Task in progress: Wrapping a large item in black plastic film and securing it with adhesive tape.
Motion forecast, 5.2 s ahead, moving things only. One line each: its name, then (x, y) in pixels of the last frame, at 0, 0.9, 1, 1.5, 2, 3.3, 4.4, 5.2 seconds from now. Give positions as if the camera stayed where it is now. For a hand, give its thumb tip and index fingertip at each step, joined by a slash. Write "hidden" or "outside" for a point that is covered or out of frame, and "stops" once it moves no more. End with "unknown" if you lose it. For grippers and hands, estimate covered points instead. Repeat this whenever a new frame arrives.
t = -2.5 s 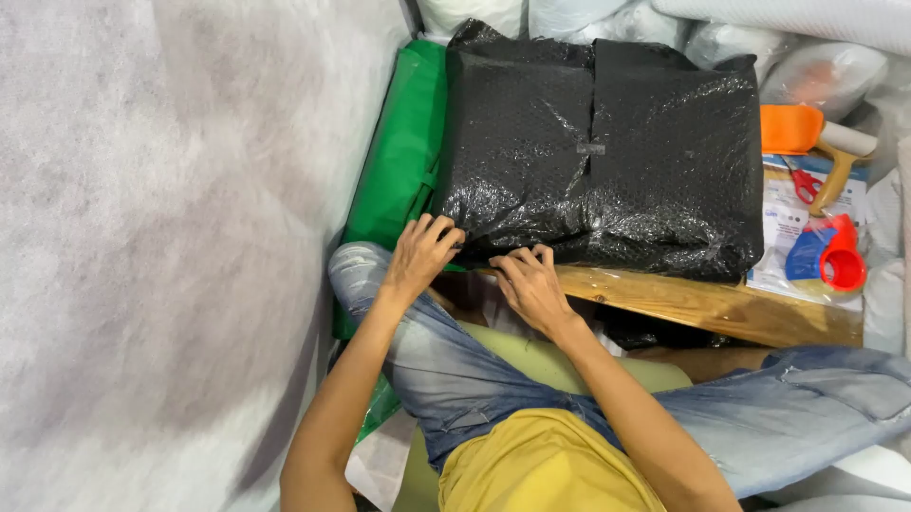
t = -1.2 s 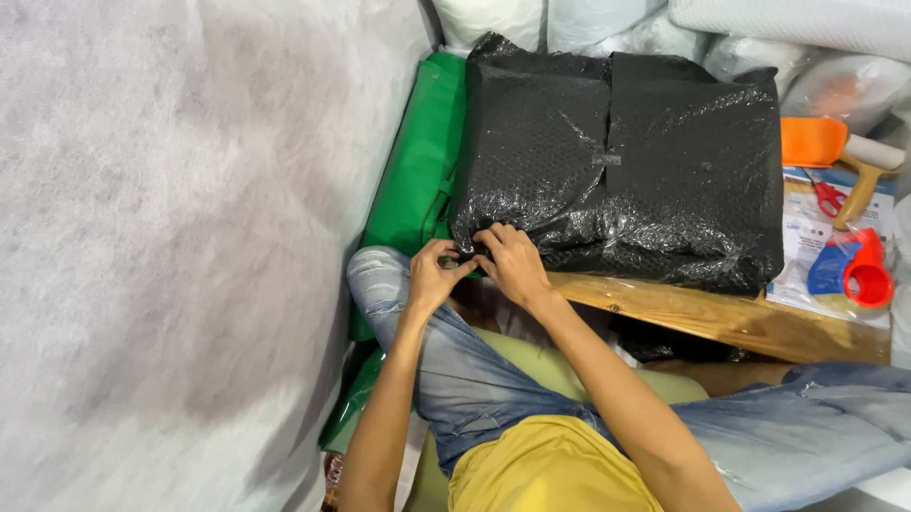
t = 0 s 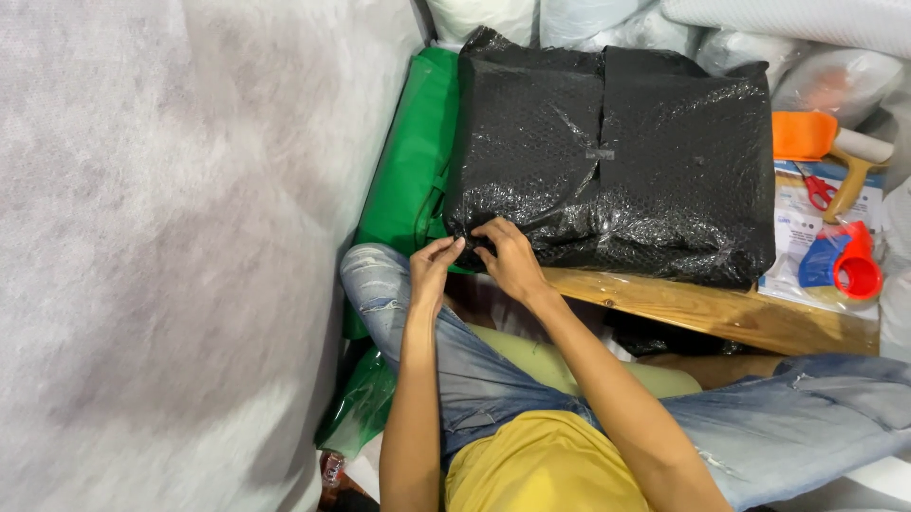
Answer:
left hand: (464, 238)/(457, 236) (462, 239)/(455, 244) (461, 243)/(454, 246) (464, 236)/(453, 236) (465, 244)/(447, 235) (473, 260)/(463, 258) (476, 267)/(473, 249) (472, 249)/(470, 251)
right hand: (477, 249)/(472, 234) (479, 252)/(483, 242) (478, 253)/(484, 242) (477, 252)/(476, 243) (479, 246)/(473, 240) (479, 240)/(488, 235) (501, 249)/(501, 243) (499, 237)/(500, 236)

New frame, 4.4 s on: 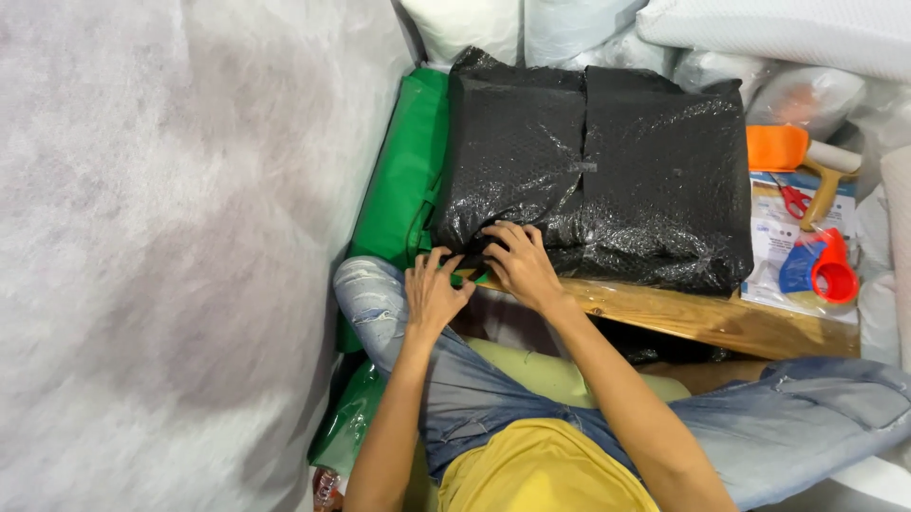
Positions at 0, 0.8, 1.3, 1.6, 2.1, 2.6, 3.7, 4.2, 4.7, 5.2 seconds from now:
left hand: (465, 280)/(462, 262) (461, 262)/(458, 264) (479, 262)/(463, 246) (483, 256)/(474, 243) (479, 248)/(471, 244) (480, 244)/(470, 244) (482, 239)/(470, 240) (489, 241)/(478, 238) (487, 243)/(472, 241) (485, 250)/(471, 245)
right hand: (489, 262)/(488, 256) (486, 250)/(487, 249) (488, 242)/(488, 245) (488, 245)/(488, 245) (488, 247)/(487, 243) (525, 259)/(530, 239) (524, 239)/(532, 236) (523, 237)/(531, 237) (562, 265)/(585, 246) (569, 274)/(580, 246)

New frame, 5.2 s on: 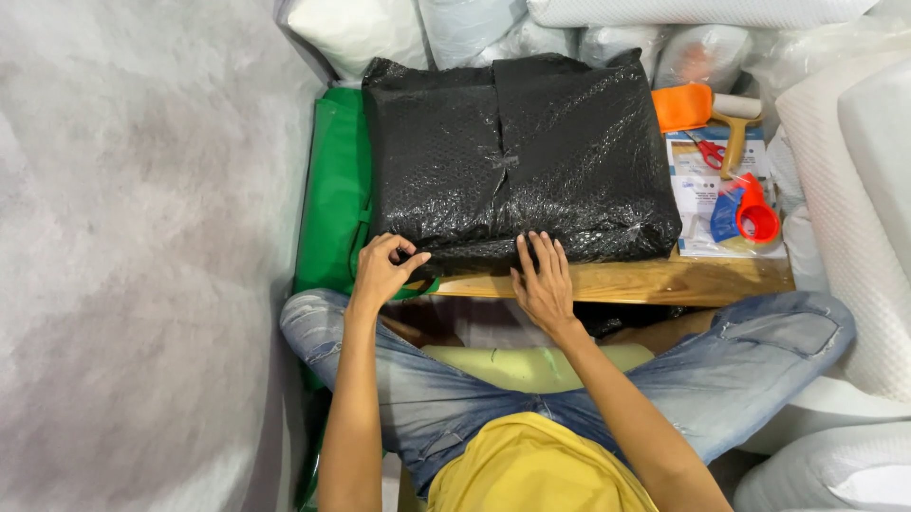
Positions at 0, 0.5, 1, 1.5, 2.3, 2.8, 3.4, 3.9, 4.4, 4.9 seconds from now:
left hand: (426, 259)/(411, 257) (429, 251)/(413, 251) (428, 251)/(412, 251) (426, 255)/(413, 252) (414, 253)/(406, 249) (407, 256)/(414, 250) (452, 263)/(417, 246) (450, 259)/(420, 247) (456, 246)/(423, 244) (465, 239)/(433, 238)
right hand: (514, 265)/(517, 237) (518, 274)/(517, 242) (522, 280)/(519, 247) (507, 272)/(510, 253) (432, 246)/(438, 242) (432, 243)/(439, 238) (431, 243)/(439, 241) (437, 242)/(440, 241) (544, 241)/(532, 235) (634, 294)/(634, 289)

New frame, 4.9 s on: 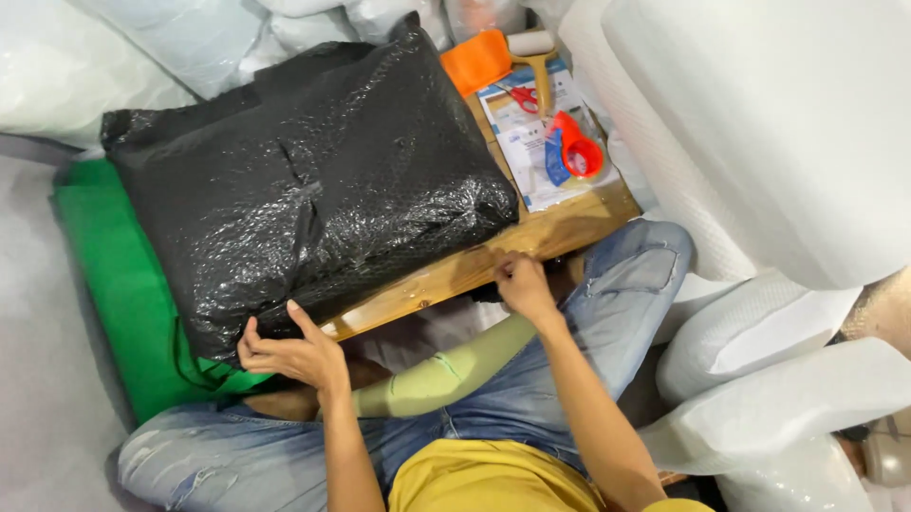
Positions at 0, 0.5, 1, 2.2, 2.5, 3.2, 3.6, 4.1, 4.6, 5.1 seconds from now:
small strip of clear tape: hidden hidden hidden (553, 235) (399, 273) (235, 323) (238, 319) stops
left hand: (289, 304)/(249, 320) (287, 302)/(255, 319) (288, 303)/(255, 320) (289, 299)/(251, 316) (282, 309)/(242, 325) (274, 309)/(223, 326) stops
right hand: (496, 273)/(496, 267) (570, 268)/(564, 284) (597, 240)/(588, 240) (559, 236)/(558, 239) (405, 273)/(414, 266) (244, 318)/(244, 311) (249, 312)/(248, 307) (260, 311)/(250, 298) (260, 310)/(250, 293) (247, 303)/(250, 286)

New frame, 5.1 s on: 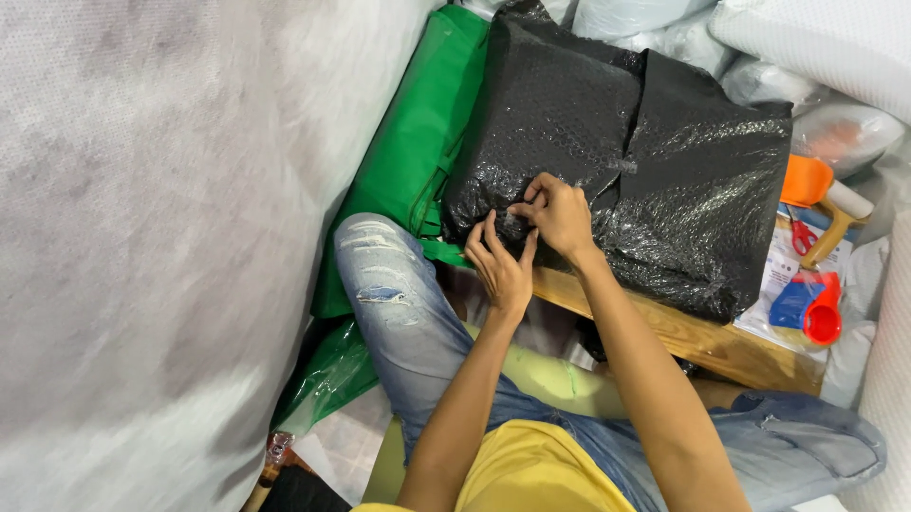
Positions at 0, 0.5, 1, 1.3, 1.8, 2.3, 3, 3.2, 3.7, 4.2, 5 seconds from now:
large black plastic-wrapped package: (619, 168) (619, 168) (619, 168) (619, 168) (619, 168) (619, 168) (619, 168) (619, 168) (631, 184) (621, 206) (629, 240)
small strip of clear tape: (508, 215) (510, 214) (509, 214) (511, 213) (514, 212) (514, 212) (514, 212) (514, 212) (533, 242) (533, 278) (631, 363)
left hand: (535, 233)/(493, 213) (534, 232)/(492, 214) (532, 233)/(492, 214) (532, 234)/(497, 216) (526, 244)/(516, 220) (536, 236)/(526, 207) (482, 183)/(468, 153) (471, 146)/(452, 138) (534, 151)/(493, 169) (548, 180)/(504, 184) (558, 308)/(514, 282)
right hand: (515, 210)/(530, 201) (514, 205)/(531, 201) (514, 210)/(531, 199) (513, 210)/(532, 200) (582, 216)/(585, 222) (632, 311)/(630, 316) (698, 325)/(714, 333) (737, 323)/(714, 339) (726, 276)/(686, 286) (699, 279)/(677, 277) (772, 270)/(742, 263)

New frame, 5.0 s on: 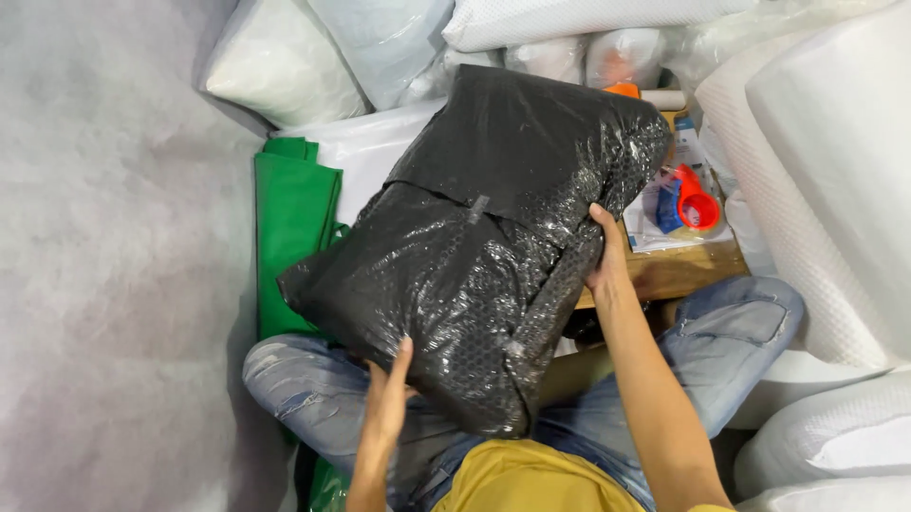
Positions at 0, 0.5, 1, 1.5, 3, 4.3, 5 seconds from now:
large black plastic-wrapped package: (484, 242) (486, 245) (493, 246) (505, 247) (469, 218) (489, 219) (489, 219)
left hand: (404, 343)/(387, 334) (480, 384)/(471, 408) (378, 195)/(355, 204) (419, 190)/(408, 195) (454, 292)/(441, 315) (354, 307)/(345, 304) (354, 331)/(334, 309)
right hand: (592, 207)/(579, 210) (592, 182)/(575, 189) (609, 260)/(626, 270) (545, 328)/(592, 318) (523, 132)/(529, 99) (413, 332)/(409, 323) (432, 301)/(416, 298)

